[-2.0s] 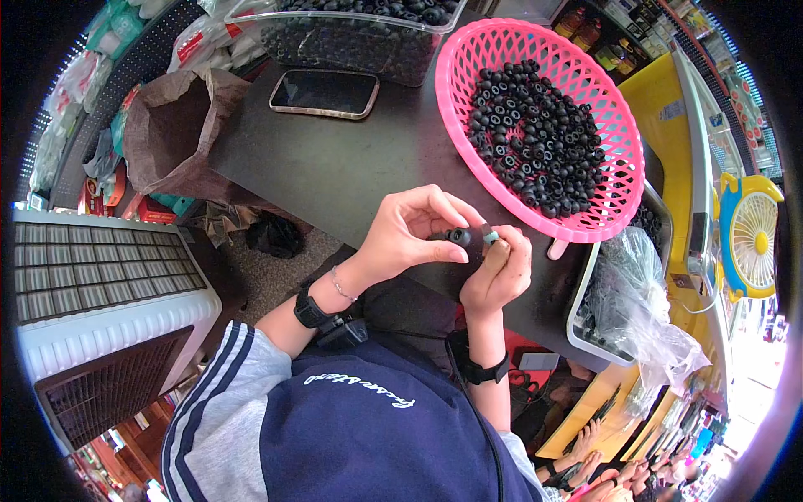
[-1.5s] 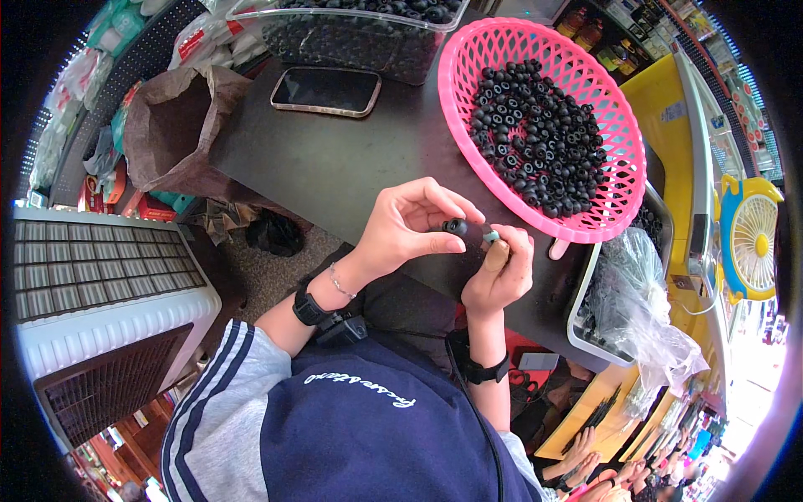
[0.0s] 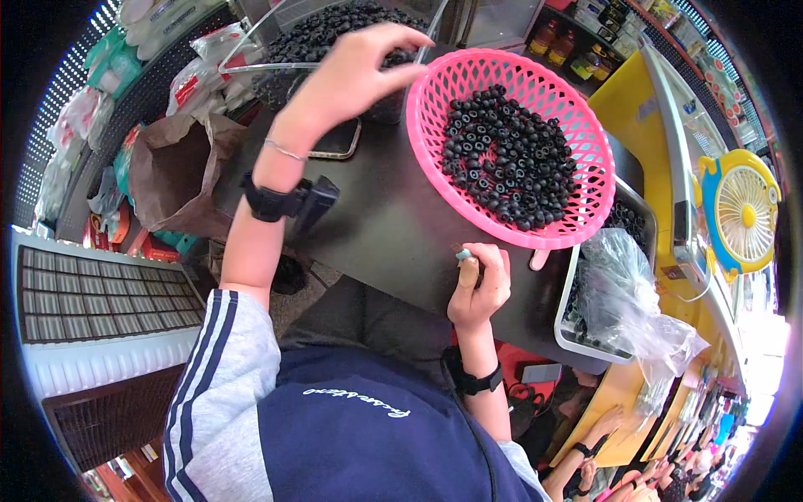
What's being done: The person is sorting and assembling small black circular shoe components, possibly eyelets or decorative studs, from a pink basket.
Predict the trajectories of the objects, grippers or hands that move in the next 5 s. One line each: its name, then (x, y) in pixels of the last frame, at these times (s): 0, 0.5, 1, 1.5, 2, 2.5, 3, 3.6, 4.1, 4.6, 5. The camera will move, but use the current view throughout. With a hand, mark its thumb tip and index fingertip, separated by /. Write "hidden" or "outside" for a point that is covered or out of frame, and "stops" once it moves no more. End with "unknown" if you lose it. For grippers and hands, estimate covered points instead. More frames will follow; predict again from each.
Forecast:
teal craft knife: (464, 255) (457, 259) (458, 258) (461, 254) (450, 246) (447, 248) (447, 250) (453, 253) (462, 249) (469, 245) (448, 234)
small black round cap: hidden hidden hidden (413, 205) (431, 227) (428, 233) (426, 236) (431, 242) (434, 233) hidden hidden
left hand: (425, 75)/(427, 46) (481, 165)/(489, 164) (482, 154)/(483, 146) (415, 213)/(419, 195) (426, 240)/(437, 218) (429, 250)/(434, 223) (428, 251)/(433, 229) (437, 256)/(440, 235) (430, 240)/(437, 216) (371, 12)/outside (488, 160)/(496, 151)
right hand: (468, 253)/(467, 247) (458, 256)/(461, 251) (462, 255)/(463, 251) (456, 255)/(465, 245) (448, 253)/(457, 239) (444, 254)/(454, 243) (444, 254)/(453, 245) (451, 255)/(460, 248) unknown

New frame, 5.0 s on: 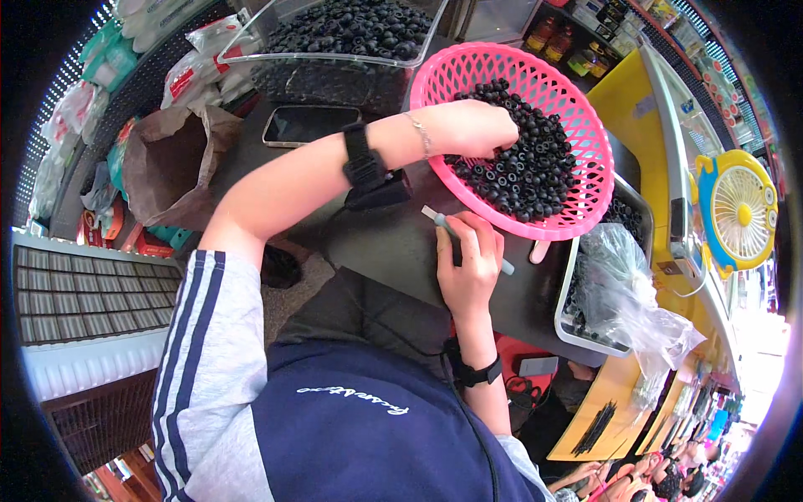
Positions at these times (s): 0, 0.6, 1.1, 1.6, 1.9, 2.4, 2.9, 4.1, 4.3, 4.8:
teal craft knife: (449, 226) (466, 227) (445, 239) (445, 239) (447, 240) (448, 241) (454, 246) stops
small black round cap: hidden (442, 149) (423, 220) (426, 223) (427, 225) (427, 226) (433, 228) stops
left hand: (488, 154)/(496, 145) (447, 162)/(439, 137) (424, 235)/(426, 210) (429, 242)/(434, 216) (431, 243)/(435, 218) (432, 242)/(435, 218) (434, 244)/(436, 215) (436, 245)/(437, 222) (435, 245)/(436, 222) unknown
right hand: (443, 231)/(452, 219) (459, 232)/(471, 221) (445, 244)/(452, 233) (444, 245)/(453, 233) (444, 245)/(455, 233) stops

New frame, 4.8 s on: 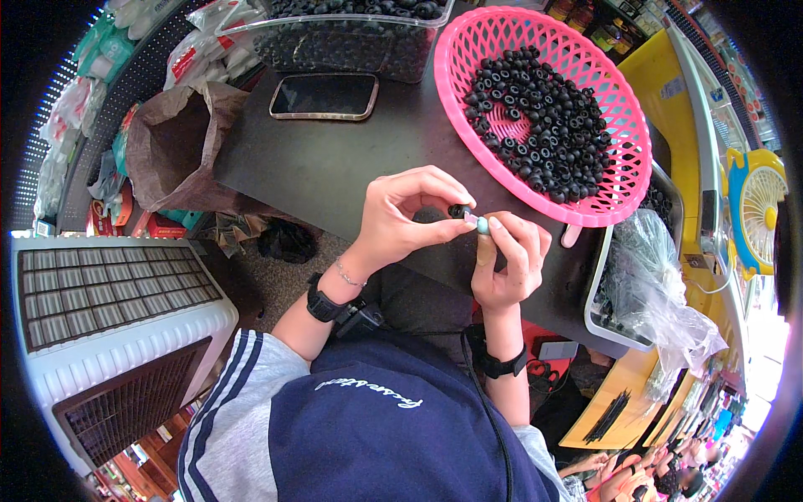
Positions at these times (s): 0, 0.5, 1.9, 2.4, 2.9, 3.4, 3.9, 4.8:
teal craft knife: (483, 226) (484, 226) (497, 228) (493, 228) (489, 229) (488, 228) (507, 236) (506, 229)
small black round cap: (459, 212) (459, 212) (472, 221) (471, 223) (468, 222) (465, 221) (469, 217) (453, 196)
right hand: (476, 229)/(489, 220) (479, 228)/(491, 221) (493, 227)/(502, 215) (493, 224)/(495, 213) (491, 225)/(493, 213) (490, 223)/(490, 216) (512, 231)/(505, 221) (512, 225)/(506, 216)

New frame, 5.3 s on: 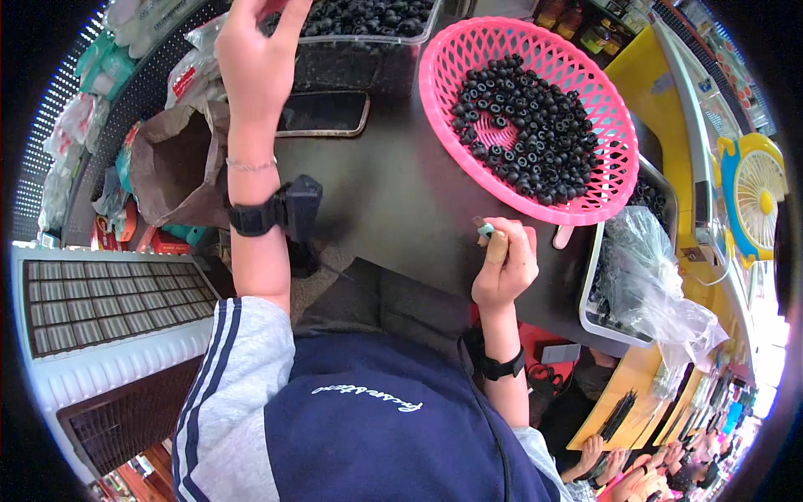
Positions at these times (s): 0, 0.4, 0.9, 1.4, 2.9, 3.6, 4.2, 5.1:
teal craft knife: (486, 230) (464, 215) (466, 213) (474, 208) (463, 223) (456, 224) (456, 223) (488, 220)
small black round cap: hidden hidden hidden (425, 184) (438, 211) stops
left hand: outside (491, 137)/(502, 124) (496, 151)/(505, 143) (431, 199)/(426, 172) (438, 223)/(442, 196) (435, 225)/(438, 197) (438, 226)/(439, 203) (428, 211)/(436, 201)
right hand: (491, 226)/(487, 220) (468, 214)/(469, 211) (469, 214)/(472, 209) (477, 221)/(480, 199) (466, 233)/(467, 214) (463, 234)/(460, 216) (462, 232)/(462, 218) (486, 226)/(493, 209)

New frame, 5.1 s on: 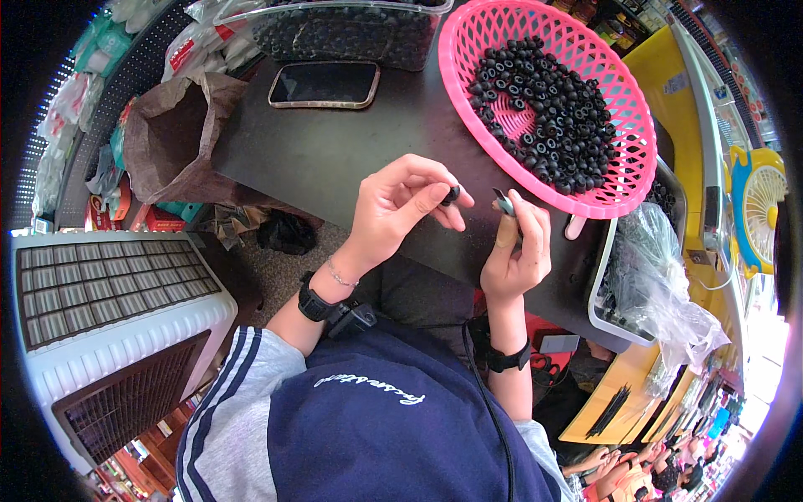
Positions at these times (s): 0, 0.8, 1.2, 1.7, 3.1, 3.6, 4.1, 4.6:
teal craft knife: (506, 206) (480, 198) (466, 186) (482, 186) (471, 202) (472, 203) (496, 203) (499, 202)
small black round cap: hidden hidden hidden (501, 57) (452, 186) stops
left hand: (444, 192)/(453, 182) outside (509, 122)/(518, 112) (492, 68)/(509, 45) (452, 199)/(458, 173) (453, 200)/(459, 178) (454, 199)/(457, 173) (453, 193)/(459, 180)
right hand: (502, 211)/(511, 195) (484, 208)/(491, 186) (472, 203)/(474, 176) (484, 203)/(490, 177) (471, 214)/(478, 193) (472, 214)/(479, 196) (491, 211)/(503, 194) (495, 209)/(507, 191)

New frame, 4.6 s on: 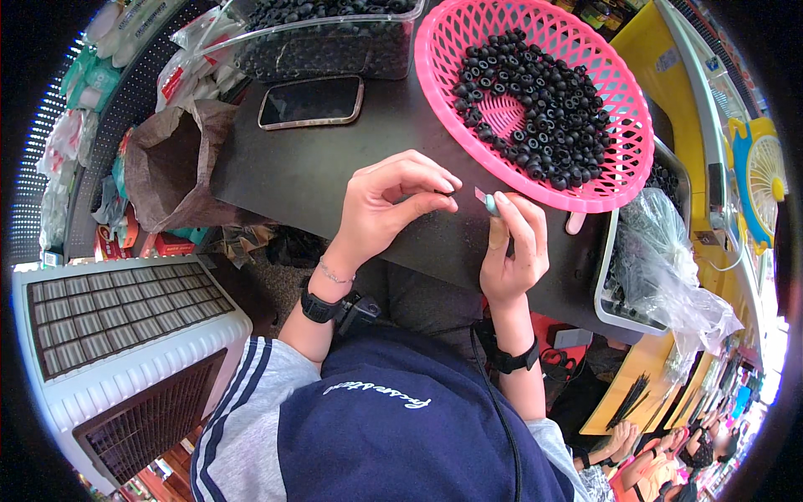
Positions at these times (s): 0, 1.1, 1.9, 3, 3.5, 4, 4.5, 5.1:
teal craft knife: (492, 205) (472, 219) (472, 222) (491, 221) (490, 219) (503, 230) (504, 229) (514, 223)
small black round cap: (443, 191) (449, 217) (450, 217) (437, 197) hidden hidden hidden hidden
left hand: (443, 200)/(447, 186) (458, 238)/(463, 204) (457, 238)/(461, 209) (432, 189)/(437, 185) outside (513, 133)/(519, 118) (518, 134)/(528, 117) (479, 229)/(480, 190)
right hand: (489, 212)/(498, 192) (477, 214)/(479, 205) (478, 214)/(478, 208) (498, 217)/(496, 205) (497, 214)/(498, 206) (513, 227)/(506, 219) (517, 226)/(508, 216) (517, 225)/(520, 213)

